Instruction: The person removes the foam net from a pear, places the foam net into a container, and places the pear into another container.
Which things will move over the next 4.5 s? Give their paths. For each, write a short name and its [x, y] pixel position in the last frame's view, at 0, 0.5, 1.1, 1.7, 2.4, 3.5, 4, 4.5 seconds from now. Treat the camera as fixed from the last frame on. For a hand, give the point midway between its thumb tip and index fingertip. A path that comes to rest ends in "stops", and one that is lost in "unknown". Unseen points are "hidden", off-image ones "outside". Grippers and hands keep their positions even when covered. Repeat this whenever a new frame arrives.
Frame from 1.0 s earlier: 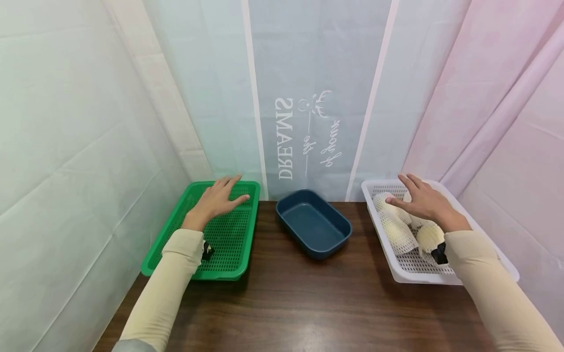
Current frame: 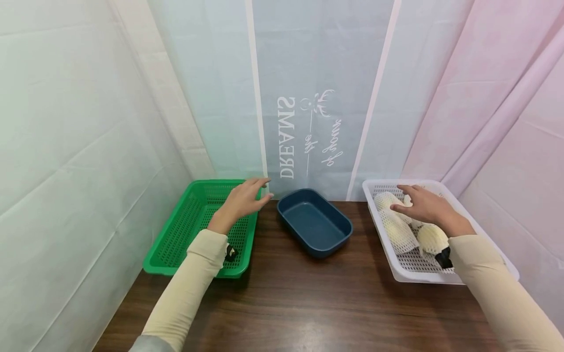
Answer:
left hand: [276, 189] [303, 194] [333, 202] [358, 215] [381, 231] [392, 241] [395, 243] [395, 244]
right hand: [401, 197] [399, 206] [400, 215] [399, 218] [399, 226] [399, 228] stops

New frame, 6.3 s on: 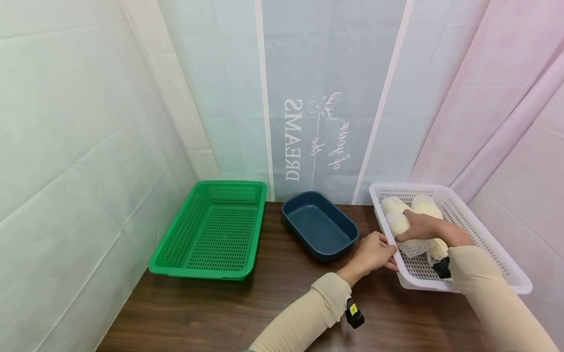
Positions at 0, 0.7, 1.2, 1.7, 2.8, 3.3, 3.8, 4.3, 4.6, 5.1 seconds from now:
yellow pear: [402, 227] [404, 222] [406, 217] [405, 215] [402, 209] [393, 207] [382, 207] [377, 209] [374, 209] [370, 213]
white foam net: [405, 234] [406, 227] [407, 223] [407, 220] [403, 214] [394, 211] [383, 211] [378, 213] [375, 213] [370, 217]
left hand: [403, 249] [403, 249] [403, 249] [403, 248] [393, 229] [388, 218] [383, 213] [378, 212] [374, 212] [368, 214]
right hand: [410, 227] [410, 221] [411, 218] [411, 216] [407, 212] [396, 211] [385, 210] [380, 211] [378, 209] [375, 211]

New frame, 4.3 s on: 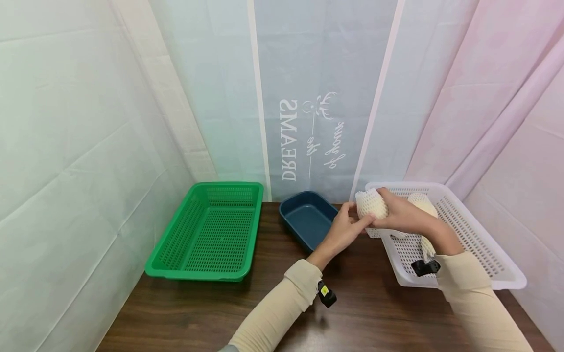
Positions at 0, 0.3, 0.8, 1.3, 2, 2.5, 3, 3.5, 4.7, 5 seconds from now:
yellow pear: [373, 207] [369, 208] [365, 212] [358, 218] [348, 228] [342, 235] [336, 242] [329, 250] [319, 263] [317, 268]
white foam net: [374, 211] [370, 211] [365, 215] [358, 220] [348, 229] [342, 236] [336, 243] [329, 251] [319, 264] [317, 269]
left hand: [374, 210] [370, 211] [364, 212] [357, 216] [347, 224] [342, 232] [336, 240] [329, 249] [318, 262] [316, 266]
right hand: [375, 209] [374, 208] [371, 210] [367, 214] [356, 225] [349, 235] [344, 243] [336, 252] [324, 266] [323, 270]

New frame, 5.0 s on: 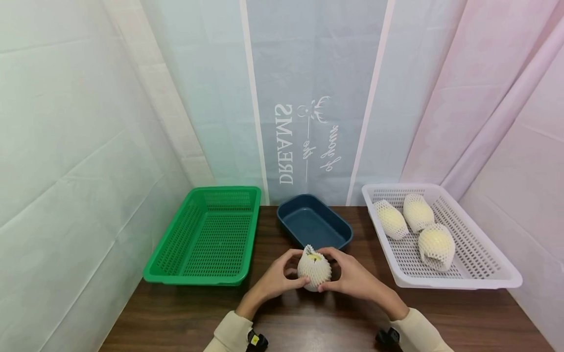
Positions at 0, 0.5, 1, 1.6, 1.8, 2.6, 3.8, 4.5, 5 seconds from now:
yellow pear: [315, 270] [315, 276] [315, 282] stops
white foam net: [315, 271] [315, 277] [315, 283] [314, 283] [314, 283] [315, 286] [314, 291] stops
left hand: [314, 268] [315, 274] [318, 278] [317, 269] [317, 264] [326, 272] [323, 286] stops
right hand: [320, 272] [321, 279] [323, 283] [321, 283] [322, 283] [321, 285] [322, 285] [326, 286] [328, 290]

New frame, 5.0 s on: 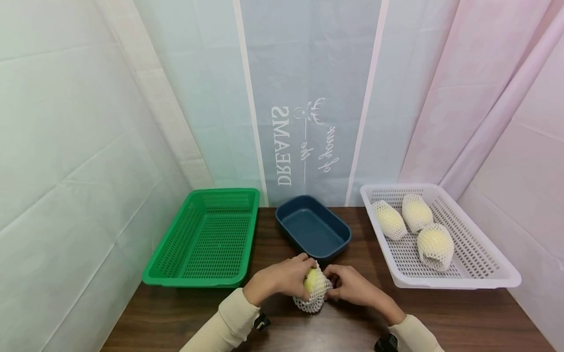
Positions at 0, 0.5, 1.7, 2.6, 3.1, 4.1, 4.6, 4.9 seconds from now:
yellow pear: [311, 282] [312, 279] [310, 268] [306, 259] [303, 254] [291, 232] [285, 226] [282, 223]
white foam net: [313, 293] [313, 292] [313, 287] [313, 280] [313, 275] [313, 262] [313, 252] [312, 245]
left hand: [319, 288] [321, 288] [317, 274] [312, 265] [310, 259] [298, 233] [293, 228] [290, 225]
right hand: [326, 291] [329, 292] [327, 288] [326, 282] [325, 279] [330, 266] [330, 256] [331, 248]

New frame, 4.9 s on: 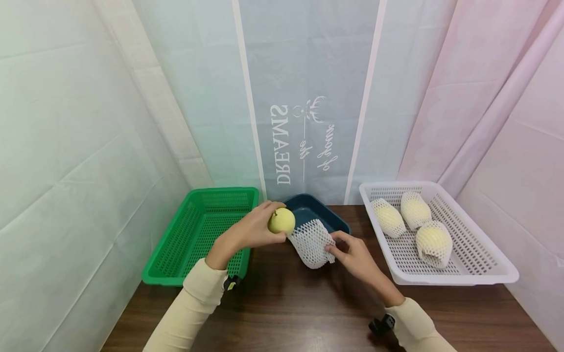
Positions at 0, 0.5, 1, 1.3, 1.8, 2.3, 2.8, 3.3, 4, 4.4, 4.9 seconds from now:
yellow pear: [282, 222] [277, 216] [272, 211] [269, 210] [263, 206] [258, 205] [253, 202] [248, 199] [239, 197] [238, 199] [237, 202]
white foam net: [312, 243] [310, 234] [312, 223] [311, 218] [311, 213] [309, 211] [307, 209] [305, 210] [306, 214] [305, 217] [305, 224]
left hand: [290, 223] [285, 218] [281, 213] [277, 210] [272, 206] [265, 204] [260, 201] [256, 199] [245, 194] [243, 195] [242, 199]
right hand: [330, 246] [328, 234] [329, 226] [328, 222] [326, 217] [325, 215] [322, 213] [320, 212] [319, 216] [319, 218] [322, 226]

